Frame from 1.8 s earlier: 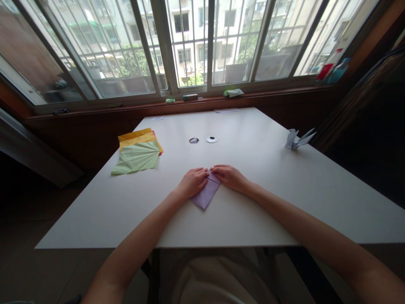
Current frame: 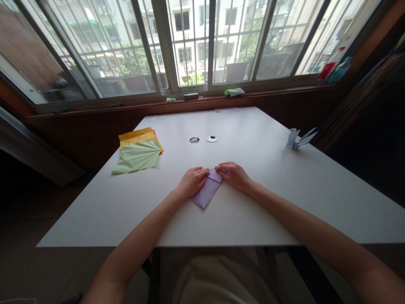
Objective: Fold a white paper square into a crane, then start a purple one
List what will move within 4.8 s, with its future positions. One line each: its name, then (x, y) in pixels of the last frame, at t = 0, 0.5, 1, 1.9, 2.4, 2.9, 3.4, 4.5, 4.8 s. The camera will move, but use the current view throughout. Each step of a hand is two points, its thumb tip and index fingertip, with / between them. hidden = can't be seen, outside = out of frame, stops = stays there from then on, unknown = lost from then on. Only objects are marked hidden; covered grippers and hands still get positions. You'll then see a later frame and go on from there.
purple origami paper: (206, 188) (207, 188) (201, 190) (202, 195) (202, 196) (202, 193) (204, 191) (206, 188) (206, 187)
left hand: (206, 178)/(211, 174) (206, 178)/(211, 174) (207, 179)/(207, 176) (207, 178)/(210, 175) (207, 176)/(208, 176) (205, 174)/(206, 174) (203, 173)/(205, 174) (202, 172)/(204, 172) (202, 171)/(202, 171)
right hand: (219, 171)/(215, 172) (220, 170)/(217, 171) (216, 177)/(215, 172) (216, 176)/(214, 176) (216, 173)/(215, 175) (221, 168)/(218, 170) (224, 167)/(219, 167) (226, 164)/(222, 163) (227, 164)/(223, 161)

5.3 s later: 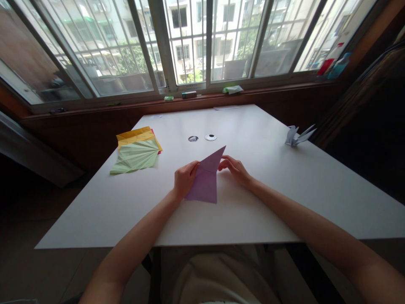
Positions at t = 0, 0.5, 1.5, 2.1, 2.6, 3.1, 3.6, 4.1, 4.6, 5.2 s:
purple origami paper: (206, 178) (205, 178) (216, 178) (216, 177) (214, 177) (214, 165) (209, 154) (199, 160) (210, 177) (213, 170)
left hand: (198, 166)/(200, 163) (198, 165)/(200, 162) (202, 175)/(205, 173) (204, 175)/(206, 171) (205, 175)/(209, 171) (205, 177)/(212, 172) (204, 171)/(203, 168) (193, 160)/(191, 162) (205, 170)/(202, 174) (208, 178)/(208, 168)
right hand: (223, 160)/(217, 158) (216, 176)/(213, 160) (222, 165)/(220, 160) (222, 163)/(220, 159) (224, 162)/(221, 161) (222, 163)/(223, 159) (218, 167)/(215, 167) (220, 167)/(216, 171) (222, 159)/(220, 159) (223, 165)/(224, 156)

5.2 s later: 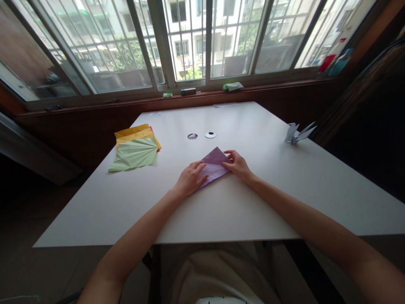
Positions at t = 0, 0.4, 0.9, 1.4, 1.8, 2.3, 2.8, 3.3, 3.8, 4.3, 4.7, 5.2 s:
purple origami paper: (212, 167) (212, 168) (208, 170) (208, 171) (208, 171) (208, 171) (208, 171) (209, 170) (208, 172) stops
right hand: (223, 163)/(224, 154) (224, 164)/(217, 160) (222, 172)/(213, 173) (221, 171)/(215, 175) (221, 171)/(216, 175) (221, 171)/(216, 175) (220, 170)/(216, 175) (221, 170)/(216, 174) (218, 169)/(214, 171) stops

